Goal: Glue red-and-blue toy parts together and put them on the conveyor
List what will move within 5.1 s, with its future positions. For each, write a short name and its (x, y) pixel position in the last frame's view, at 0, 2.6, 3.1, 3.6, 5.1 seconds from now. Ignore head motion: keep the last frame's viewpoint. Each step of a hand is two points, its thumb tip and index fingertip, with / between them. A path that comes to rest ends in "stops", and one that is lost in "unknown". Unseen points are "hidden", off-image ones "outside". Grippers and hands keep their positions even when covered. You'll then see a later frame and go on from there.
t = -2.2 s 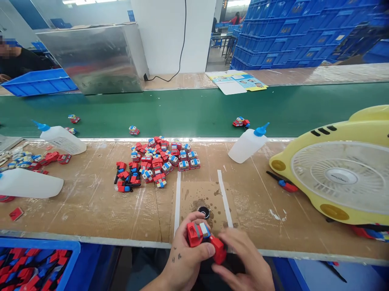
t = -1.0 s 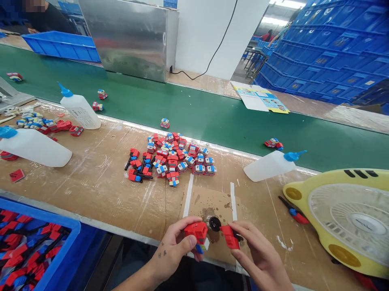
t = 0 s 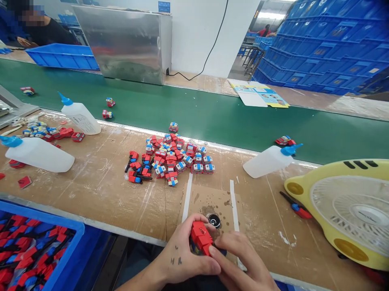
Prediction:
red-and-blue toy robot body: (199, 240) (266, 120) (342, 135) stops
red toy arm with black gun: (204, 238) (269, 126) (350, 141) stops
red-and-blue toy robot body: hidden hidden hidden (208, 140) (215, 227)
left hand: (219, 272)/(210, 224) (238, 127)/(236, 124) (229, 129)/(231, 122) (123, 188)/(127, 173) (223, 236)/(225, 236)

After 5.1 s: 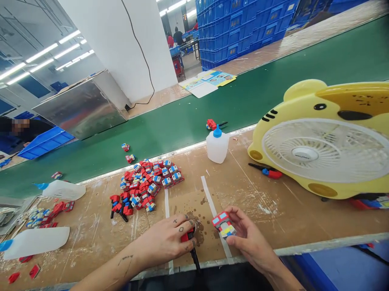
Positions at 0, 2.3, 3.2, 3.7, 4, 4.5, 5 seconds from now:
red-and-blue toy robot body: (224, 226) (199, 131) stops
red toy arm with black gun: (190, 242) (200, 126) stops
red-and-blue toy robot body: hidden hidden (140, 185) (206, 208) (215, 222) (221, 227) (194, 224)
red toy arm with black gun: hidden hidden (76, 233) (134, 236) (166, 251) (188, 244) (170, 223)
left hand: (189, 242)/(194, 241) (165, 144)/(164, 130) (102, 229)/(108, 216) (140, 244)/(149, 231) (166, 242)/(181, 239) (186, 240)/(192, 240) (182, 232)/(183, 219)

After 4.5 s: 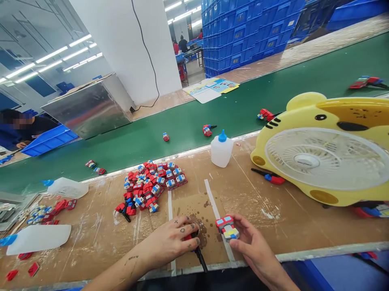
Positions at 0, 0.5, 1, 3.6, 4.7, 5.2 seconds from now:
red-and-blue toy robot body: (227, 228) (202, 224) (169, 191) (198, 136) stops
red toy arm with black gun: (196, 242) (180, 221) (160, 184) (200, 131) stops
red-and-blue toy robot body: hidden hidden hidden (212, 225) (225, 223) (206, 225)
red toy arm with black gun: hidden hidden hidden hidden (193, 237) (184, 220)
left hand: (191, 241)/(197, 242) (187, 233)/(188, 219) (189, 195)/(173, 178) unknown
right hand: (230, 239)/(227, 216) (205, 238)/(207, 216) (185, 198)/(180, 190) (228, 227)/(210, 210) (233, 232)/(222, 214) (204, 242)/(203, 219)

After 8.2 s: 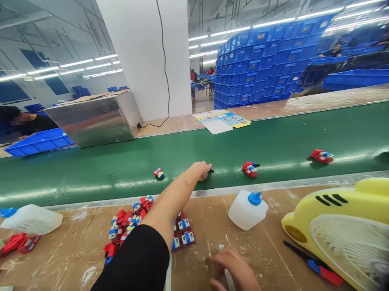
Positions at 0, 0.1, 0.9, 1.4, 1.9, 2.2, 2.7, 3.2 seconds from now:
red-and-blue toy robot body: (204, 172) (205, 172) (218, 172) stops
red toy arm with black gun: (209, 171) (217, 174) stops
red-and-blue toy robot body: hidden hidden (211, 268) outside outside outside outside outside
red toy arm with black gun: hidden hidden (94, 261) outside outside outside outside outside
left hand: (210, 176)/(210, 171) (207, 177)/(210, 164) (109, 252)/(108, 249) outside outside outside outside outside/(180, 268)
right hand: (212, 281)/(207, 263) (196, 231)/(195, 225) (208, 264)/(203, 241) outside outside outside outside outside

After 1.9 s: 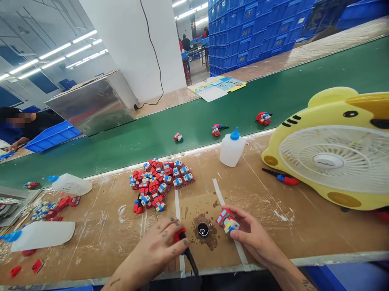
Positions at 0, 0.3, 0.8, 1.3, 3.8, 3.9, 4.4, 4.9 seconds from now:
red-and-blue toy robot body: (228, 221) (234, 225) (221, 226) (196, 206) (231, 129) stops
red toy arm with black gun: (184, 242) (212, 242) (202, 219) (178, 193) (234, 126) stops
red toy arm with black gun: hidden hidden hidden hidden (137, 212) (131, 213) (131, 250) (133, 251)
left hand: (174, 242)/(188, 243) (205, 245)/(209, 244) (195, 233)/(197, 218) (200, 212)/(182, 187) (140, 205)/(138, 210) (136, 209)/(134, 215) (129, 251)/(144, 229) (132, 254)/(138, 239)
right hand: (232, 233)/(223, 207) (239, 238)/(232, 212) (220, 241)/(219, 214) (201, 213)/(193, 199) unknown

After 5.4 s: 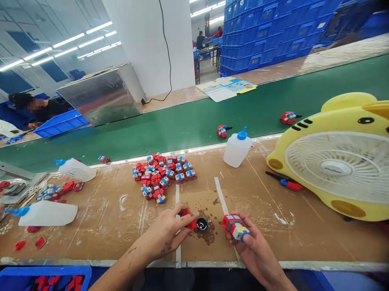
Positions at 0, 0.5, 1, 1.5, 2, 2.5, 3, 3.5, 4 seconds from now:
red-and-blue toy robot body: (235, 227) (237, 229) (227, 229) (221, 233) (219, 235) (215, 237) (214, 241) (212, 240) (204, 224)
red toy arm with black gun: (188, 219) (199, 216) (202, 219) (204, 220) (204, 227) (199, 224) (196, 225) (198, 228) (206, 204)
left hand: (189, 229)/(200, 217) (198, 221)/(207, 217) (191, 220)/(205, 216) (194, 224)/(207, 219) (198, 230)/(211, 225) (194, 231)/(203, 224) (193, 237)/(203, 233) (192, 243)/(205, 240) (204, 230)/(194, 203)
right hand: (245, 234)/(234, 213) (246, 237)/(235, 215) (227, 244)/(228, 217) (219, 249)/(225, 228) (218, 252)/(222, 232) (221, 254)/(222, 228) (230, 234)/(209, 227) (220, 230)/(204, 231) (202, 232)/(202, 216)

